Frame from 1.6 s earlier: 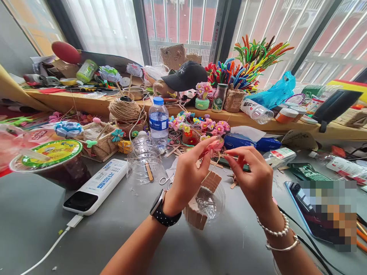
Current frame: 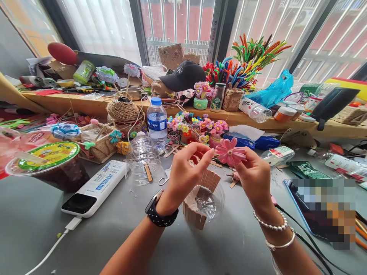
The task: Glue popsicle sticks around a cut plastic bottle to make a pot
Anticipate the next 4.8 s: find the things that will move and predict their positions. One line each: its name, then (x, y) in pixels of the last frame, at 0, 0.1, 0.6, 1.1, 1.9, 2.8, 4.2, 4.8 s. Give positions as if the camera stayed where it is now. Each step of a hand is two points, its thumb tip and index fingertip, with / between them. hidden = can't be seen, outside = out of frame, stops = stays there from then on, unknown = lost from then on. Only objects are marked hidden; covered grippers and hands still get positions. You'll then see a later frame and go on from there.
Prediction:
pink fabric flower: (230, 152) (229, 152) (226, 154) (220, 149) (222, 149) (221, 152) (208, 144) (181, 157)
left hand: (214, 152)/(212, 156) (215, 152)/(214, 158) (222, 159)/(219, 160) (216, 154)/(214, 156) (221, 157)/(218, 159) (221, 159)/(220, 154) (206, 151)/(203, 146) (178, 157)/(181, 157)
right hand: (230, 156)/(228, 156) (230, 156)/(228, 156) (229, 156)/(228, 157) (241, 152)/(237, 154) (230, 156)/(229, 155) (226, 159)/(227, 158) (227, 157)/(225, 155) (225, 159)/(223, 158)

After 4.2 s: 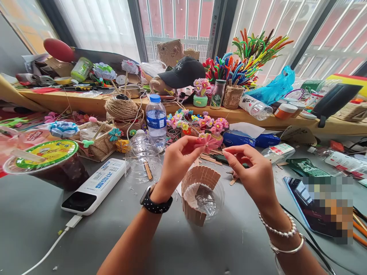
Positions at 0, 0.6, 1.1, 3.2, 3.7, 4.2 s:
pink fabric flower: (208, 142) (180, 155) (180, 153) (177, 153) stops
left hand: (206, 148)/(203, 144) (178, 155)/(181, 155) (177, 152)/(182, 151) (196, 210)/(196, 219) (197, 208)/(197, 216) (196, 207)/(196, 216)
right hand: (227, 155)/(225, 153) (225, 156)/(223, 156) (225, 157)/(222, 157) (200, 157)/(201, 153) stops

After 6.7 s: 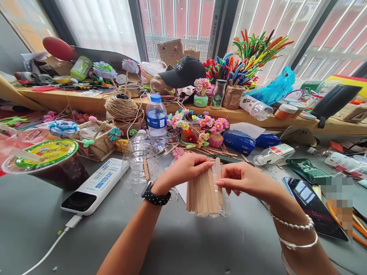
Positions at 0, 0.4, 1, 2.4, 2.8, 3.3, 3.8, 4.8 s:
pink fabric flower: (178, 152) (178, 152) (178, 152) (178, 152) (182, 153) (182, 153) (190, 143) (189, 143)
cut plastic bottle pot covered with popsicle sticks: (208, 190) (207, 190) (212, 207) (215, 207) (216, 200) stops
wooden popsicle stick: (219, 182) (219, 185) (225, 206) (230, 210) (234, 204) (232, 205) (231, 202) (231, 202)
left hand: (214, 163)/(208, 173) (213, 163)/(211, 172) (235, 190)/(229, 183) (233, 179)/(232, 180) (178, 157)/(185, 153) (179, 156)/(184, 151) (190, 146)/(188, 142) (183, 145)/(185, 144)
right hand: (217, 186)/(226, 188) (214, 188)/(220, 175) (226, 216)/(210, 187) (227, 199)/(227, 198) (229, 198)/(232, 198) (228, 198)/(233, 198) (227, 195)/(232, 194) (226, 195)/(230, 195)

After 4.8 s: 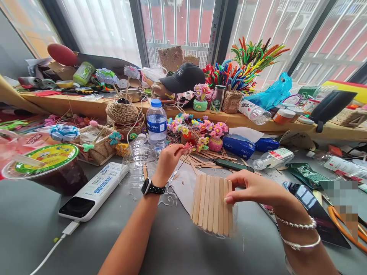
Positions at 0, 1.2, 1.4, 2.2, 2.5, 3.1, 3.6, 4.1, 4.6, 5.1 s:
pink fabric flower: (189, 148) (184, 158) stops
cut plastic bottle pot covered with popsicle sticks: (213, 205) (213, 204) (212, 203) (217, 202) (217, 201) (224, 166) (230, 157) stops
wooden popsicle stick: (231, 209) (227, 203) (226, 202) (224, 200) (224, 199) (232, 171) (241, 162) stops
left hand: (183, 149)/(185, 149) (231, 204)/(222, 181) (230, 203)/(221, 180) (226, 230)/(234, 177) (227, 231)/(233, 175) (228, 182)/(205, 145) (233, 174)/(212, 152) (232, 173)/(209, 150) stops
right hand: (226, 202)/(230, 201) (223, 195)/(227, 197) (221, 192)/(228, 195) (217, 185)/(227, 192) (218, 185)/(224, 190) (233, 162)/(239, 169) (244, 154)/(242, 156) (243, 156)/(243, 161) (245, 157)/(244, 160) (245, 157)/(250, 165)

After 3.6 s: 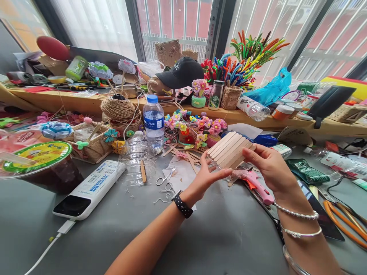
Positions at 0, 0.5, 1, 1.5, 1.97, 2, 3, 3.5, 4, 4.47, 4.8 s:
left hand: (231, 170)/(210, 148) (230, 169)/(207, 146) (230, 170)/(207, 146) (229, 171)/(207, 147) (228, 169)/(210, 148) (228, 169)/(210, 148) (224, 167)/(205, 146) (228, 172)/(205, 146) (229, 172)/(205, 145) (225, 167)/(203, 145) (227, 168)/(204, 145)
right hand: (242, 150)/(240, 152) (241, 152)/(242, 157) (243, 153)/(243, 156) (243, 153)/(248, 161) (243, 154)/(243, 157) (243, 154)/(243, 157) (242, 147)/(241, 153) (242, 147)/(241, 153) (242, 148)/(244, 155) stops

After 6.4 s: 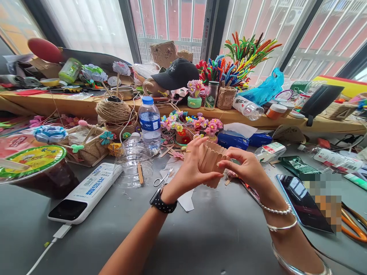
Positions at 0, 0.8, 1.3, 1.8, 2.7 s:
cut plastic bottle pot covered with popsicle sticks: (210, 163) (193, 195) (211, 196) stops
wooden popsicle stick: (220, 169) (226, 171) (214, 159) (204, 149) (187, 158)
left hand: (221, 175)/(211, 142) (207, 202)/(199, 201) (213, 173)/(203, 169) (193, 155)/(193, 153) (179, 166)/(179, 173)
right hand: (218, 163)/(224, 167) (230, 156)/(232, 162) (229, 156)/(226, 155) (231, 156)/(229, 154) (240, 174)/(254, 180)

